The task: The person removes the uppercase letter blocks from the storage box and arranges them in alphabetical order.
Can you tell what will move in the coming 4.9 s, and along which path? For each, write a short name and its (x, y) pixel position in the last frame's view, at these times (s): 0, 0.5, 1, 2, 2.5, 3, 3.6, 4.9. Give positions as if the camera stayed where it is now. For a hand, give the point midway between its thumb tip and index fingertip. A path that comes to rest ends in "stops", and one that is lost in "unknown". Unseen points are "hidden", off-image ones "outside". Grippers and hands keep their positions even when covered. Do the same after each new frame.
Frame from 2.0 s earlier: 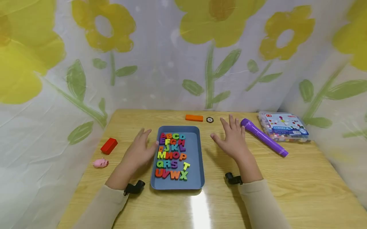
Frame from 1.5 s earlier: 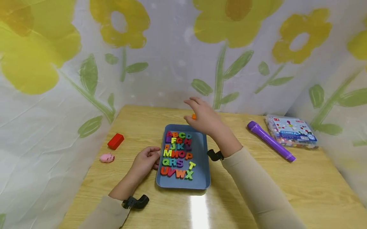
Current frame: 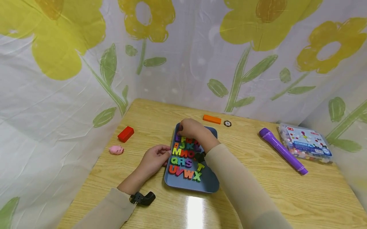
red letter A block: (180, 129) (182, 128) (181, 129) (223, 127) (222, 138) (221, 138) hidden (222, 138)
right hand: (176, 133) (177, 133) (176, 133) (217, 129) (217, 139) (217, 135) (186, 125) (180, 133)

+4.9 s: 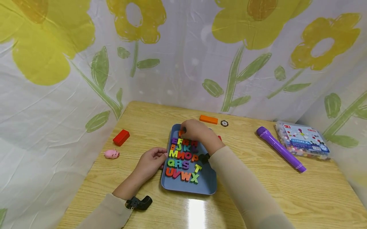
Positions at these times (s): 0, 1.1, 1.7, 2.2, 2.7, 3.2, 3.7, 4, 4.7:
orange letter B block: (182, 133) (227, 134) (226, 138) stops
green letter C block: (189, 136) (189, 136) (189, 136) (189, 136) (189, 136) (188, 136) (189, 135) (189, 135) (207, 126)
right hand: (177, 134) (222, 135) (221, 139) (222, 139) (196, 126) (185, 134) (185, 136) (184, 135) (203, 127)

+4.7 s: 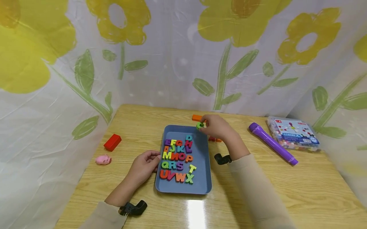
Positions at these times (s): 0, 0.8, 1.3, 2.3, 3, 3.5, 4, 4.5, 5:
green letter C block: (200, 126) (227, 137) (227, 138) hidden (227, 139) stops
teal letter D block: (189, 137) (189, 137) (189, 137) (189, 137) (188, 137) (188, 136) (192, 129) (229, 131) (236, 139)
right hand: (195, 127) (222, 138) (222, 139) (188, 127) (184, 138) (185, 138) (189, 131) (224, 132) (230, 140)

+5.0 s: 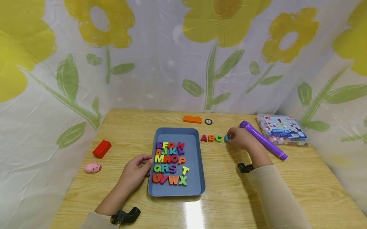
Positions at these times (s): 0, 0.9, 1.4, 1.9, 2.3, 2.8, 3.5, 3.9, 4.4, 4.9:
purple letter E block: (159, 145) (159, 145) (159, 145) (159, 145) (160, 143) (183, 130) (206, 143) (204, 146) stops
right hand: (222, 139) (202, 125) (157, 137) (155, 145) (156, 143) (179, 132) (202, 145) (200, 147) (200, 146) (183, 132)

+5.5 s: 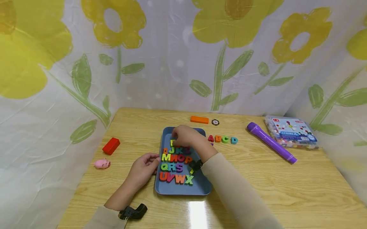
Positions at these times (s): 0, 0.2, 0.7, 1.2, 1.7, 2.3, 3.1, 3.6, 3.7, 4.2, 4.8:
yellow letter F block: (172, 142) (171, 142) (171, 141) (185, 131) (218, 137) (219, 147) stops
right hand: (168, 141) (167, 141) (168, 142) (182, 131) (214, 137) (216, 146) (216, 143) (187, 134) (181, 135) (175, 143) (176, 142)

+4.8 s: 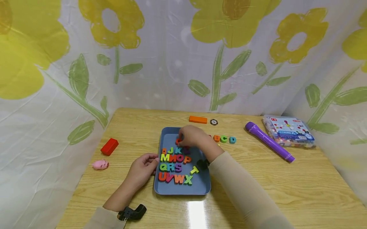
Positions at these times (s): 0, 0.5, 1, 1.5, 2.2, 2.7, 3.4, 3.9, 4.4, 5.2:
red-orange letter G block: (178, 142) (179, 137) (220, 132) (226, 146) stops
crimson letter H block: (187, 145) (187, 145) (187, 145) (187, 145) (187, 145) (187, 145) (186, 145) (186, 145) (185, 144) (227, 138)
right hand: (174, 142) (176, 138) (214, 134) (221, 147) (220, 148) (217, 135) (182, 139) (185, 145) (184, 145) (223, 139)

